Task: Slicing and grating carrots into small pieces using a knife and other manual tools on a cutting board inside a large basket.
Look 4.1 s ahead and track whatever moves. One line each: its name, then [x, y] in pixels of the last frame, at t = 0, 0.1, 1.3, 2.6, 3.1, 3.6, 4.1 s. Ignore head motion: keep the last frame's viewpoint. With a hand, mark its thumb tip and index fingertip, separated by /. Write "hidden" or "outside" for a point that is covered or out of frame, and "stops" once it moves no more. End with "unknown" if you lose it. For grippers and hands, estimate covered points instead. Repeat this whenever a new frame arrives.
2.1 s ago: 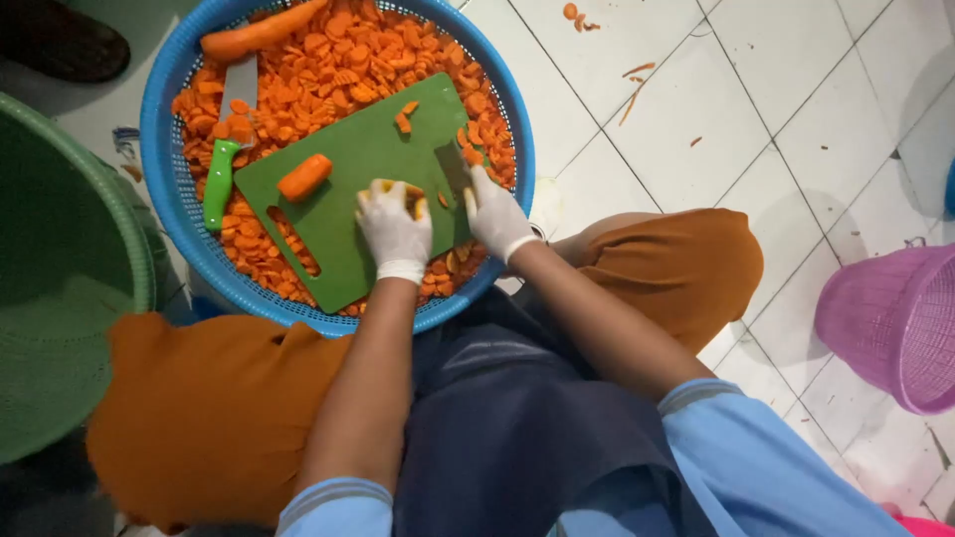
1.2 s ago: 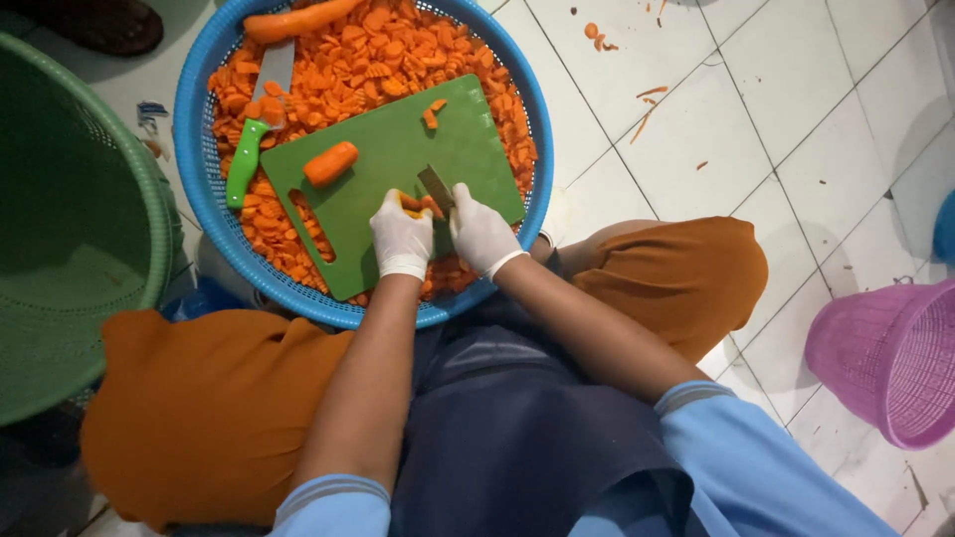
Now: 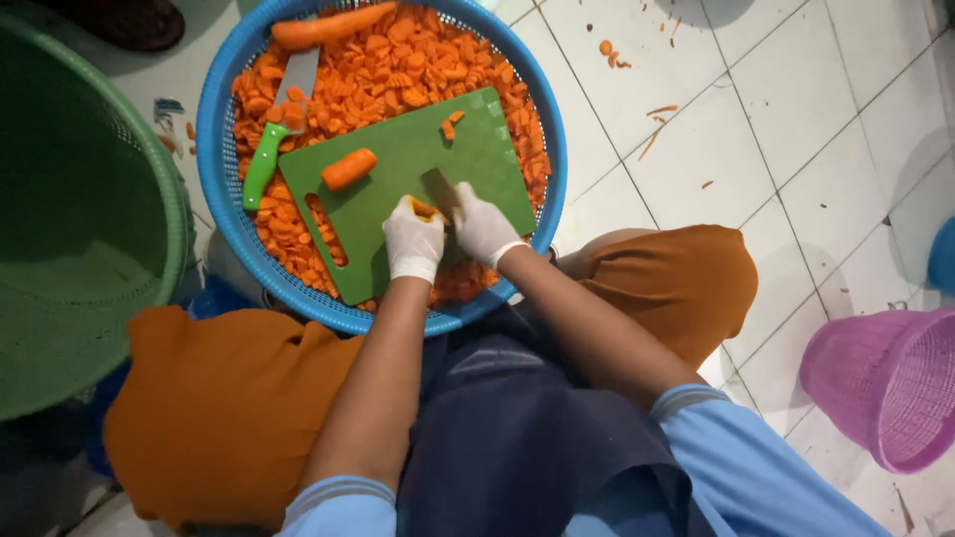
crinkle cutter with dark handle: [442, 191] [456, 177] [470, 105] [535, 120] [527, 129] [474, 160] [433, 152]
short thick carrot piece: [348, 169] [348, 169] [438, 200] [439, 237] stops
small carrot end piece: hidden hidden hidden [396, 117] [416, 140] [436, 163] [421, 168]
left hand: [433, 217]/[429, 215] [436, 211]/[434, 205] [452, 215]/[440, 191] [407, 127]/[401, 122] [440, 117]/[434, 96] [430, 170]/[432, 153] [430, 171]/[420, 178]
right hand: [457, 210]/[460, 192] [467, 204]/[471, 184] [480, 128]/[478, 114] [543, 147]/[539, 149] [537, 156]/[535, 156] [489, 184]/[492, 170] [456, 176]/[455, 144]

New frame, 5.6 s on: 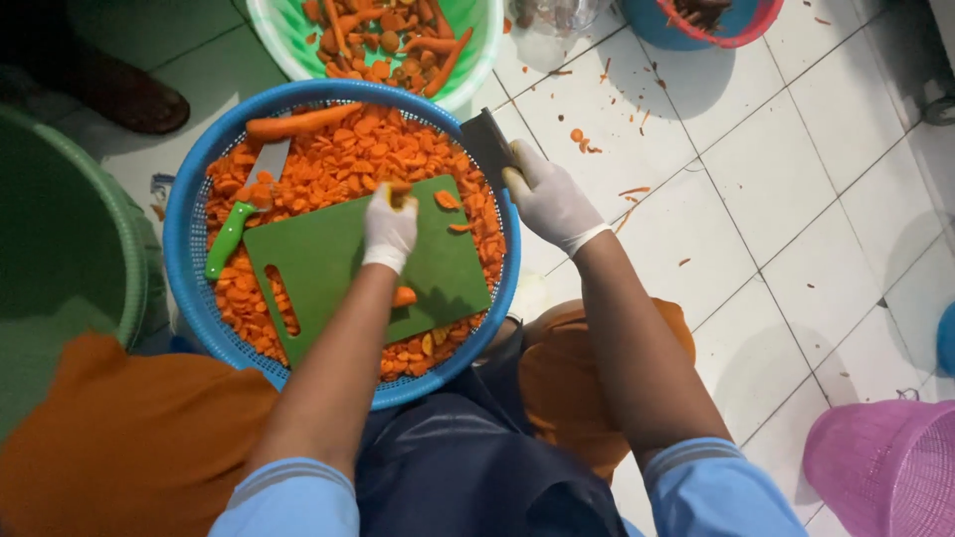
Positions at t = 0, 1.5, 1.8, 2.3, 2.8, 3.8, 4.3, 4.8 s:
crinkle cutter with dark handle: [488, 146] [411, 250] [407, 250] [391, 248] [389, 260] [435, 221] [406, 232] [407, 233]
short thick carrot piece: [403, 297] [385, 266] [380, 264] stops
left hand: [413, 199]/[409, 188] [384, 264]/[370, 267] [395, 264]/[374, 267] [390, 255]/[372, 269] [390, 257]/[374, 269] [392, 264]/[371, 269] stops
right hand: [510, 176]/[506, 171] [426, 271]/[432, 249] [424, 271]/[426, 245] [412, 270]/[408, 246] [408, 274]/[401, 250] [447, 243]/[455, 223] [423, 250]/[425, 229] [423, 252]/[426, 229]

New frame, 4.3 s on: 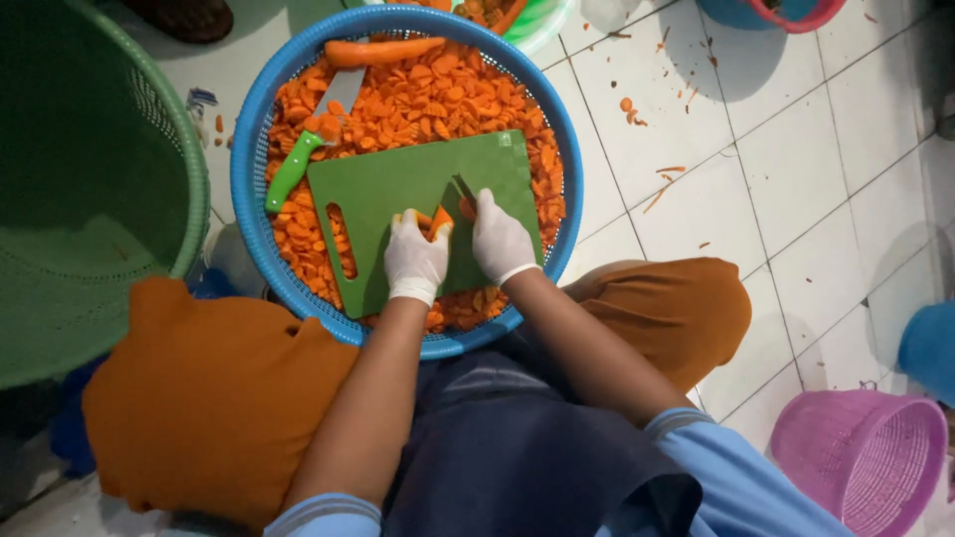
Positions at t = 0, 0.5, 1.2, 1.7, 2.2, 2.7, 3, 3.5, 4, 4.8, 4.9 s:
crinkle cutter with dark handle: [466, 195] [467, 197] [459, 218] [450, 210] [441, 213] [439, 213] [437, 206] [475, 205] [477, 195] [471, 202] [468, 203]
right hand: [482, 217]/[484, 195] [481, 219]/[486, 196] [471, 238]/[472, 222] [469, 237]/[470, 203] [459, 245]/[460, 212] [462, 238]/[458, 212] [448, 234]/[453, 214] [485, 224]/[491, 210] [490, 214]/[496, 191] [481, 219]/[482, 205] [482, 225]/[482, 204]

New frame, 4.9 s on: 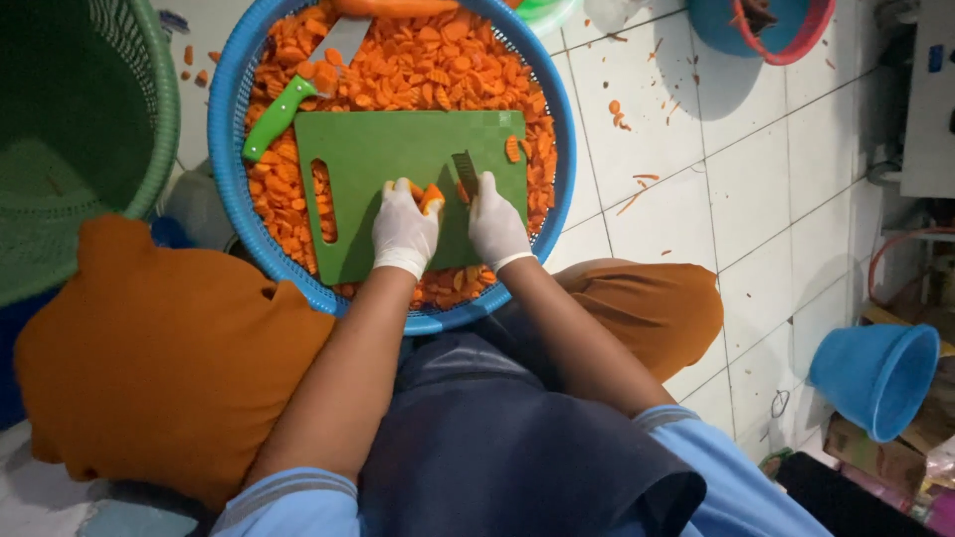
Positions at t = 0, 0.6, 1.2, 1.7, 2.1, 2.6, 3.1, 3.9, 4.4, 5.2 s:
crinkle cutter with dark handle: [466, 175] [461, 191] [439, 186] [437, 184] [498, 180] [469, 173] [472, 177] [472, 178] [437, 189] [431, 182]
left hand: [441, 202]/[416, 201] [442, 202]/[416, 201] [435, 201]/[418, 202] [436, 206]/[418, 202] [444, 208]/[421, 204] [442, 210]/[419, 204] [443, 208]/[420, 202] [439, 209]/[418, 205] [436, 205]/[419, 206] [435, 225]/[420, 205]
right hand: [476, 200]/[479, 178] [471, 211]/[476, 194] [460, 219]/[458, 185] [457, 215]/[459, 189] [505, 199]/[508, 188] [482, 199]/[479, 180] [483, 202]/[486, 184] [480, 207]/[494, 178] [457, 223]/[458, 191] [443, 217]/[452, 181]

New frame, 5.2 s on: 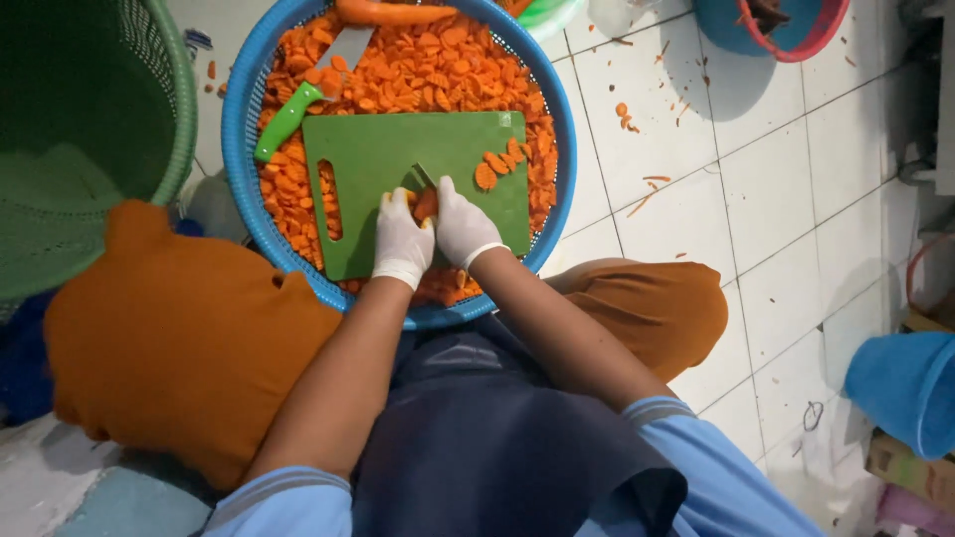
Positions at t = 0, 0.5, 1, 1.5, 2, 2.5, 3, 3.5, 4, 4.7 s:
crinkle cutter with dark handle: [425, 180] [442, 180] [458, 171] [466, 173] [475, 175] [457, 177] [450, 179] [512, 179] [631, 181] [656, 203]
short thick carrot piece: [424, 204] [424, 202] [423, 204] [421, 204] [419, 204] [418, 208] [422, 199] [428, 166] hidden hidden
left hand: [430, 222]/[415, 203] [431, 217]/[414, 205] [433, 218]/[412, 206] [432, 218]/[411, 206] [428, 215]/[406, 203] [429, 217]/[407, 204] [433, 211]/[409, 198] [436, 160]/[426, 172] [479, 176]/[470, 149] [494, 164]/[492, 130]
right hand: [437, 214]/[446, 180] [459, 204]/[463, 184] [471, 191]/[477, 171] [471, 188]/[474, 176] [481, 190]/[485, 181] [482, 194]/[487, 173] [468, 201]/[469, 179] [516, 195]/[512, 185] [638, 204]/[627, 179] [652, 230]/[657, 226]

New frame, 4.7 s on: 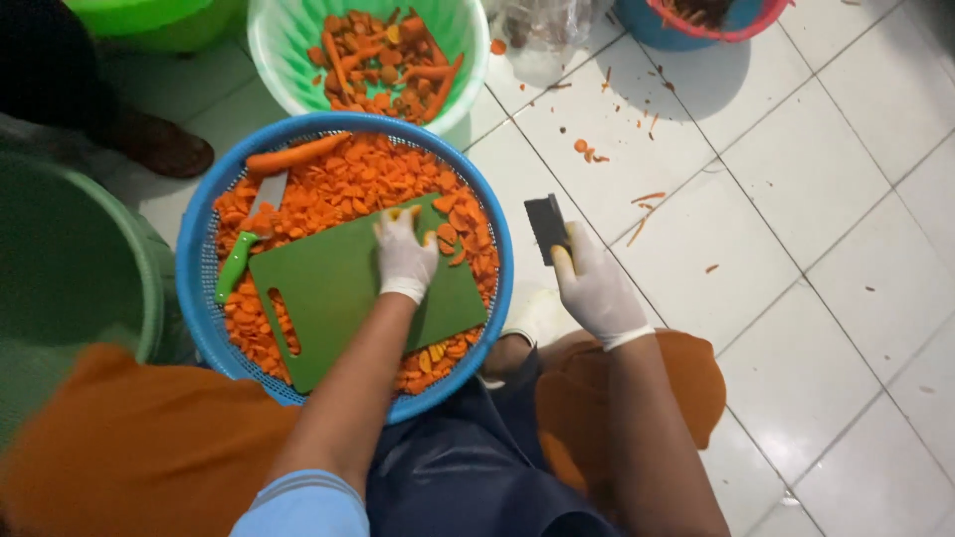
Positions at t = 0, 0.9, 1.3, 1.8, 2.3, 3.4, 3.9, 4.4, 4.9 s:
crinkle cutter with dark handle: [548, 228] [536, 247] [482, 245] [413, 245] [445, 222] [538, 242] [438, 247] [419, 248] [424, 250]
long peeled carrot: [295, 154] [340, 201] [392, 248] [407, 280] [408, 284] [407, 320] [397, 292] stops
left hand: [431, 239]/[418, 212] [340, 220]/[317, 205] [393, 273]/[387, 270] [411, 294]/[399, 288] [418, 295]/[401, 284] [398, 180]/[379, 158] [400, 314]/[386, 300] stops
right hand: [554, 254]/[560, 248] [548, 272]/[548, 259] [492, 267]/[499, 255] [435, 263]/[428, 241] [455, 251]/[454, 232] [560, 268]/[557, 258] [454, 267]/[453, 251] [442, 267]/[436, 243] [445, 270]/[441, 248]

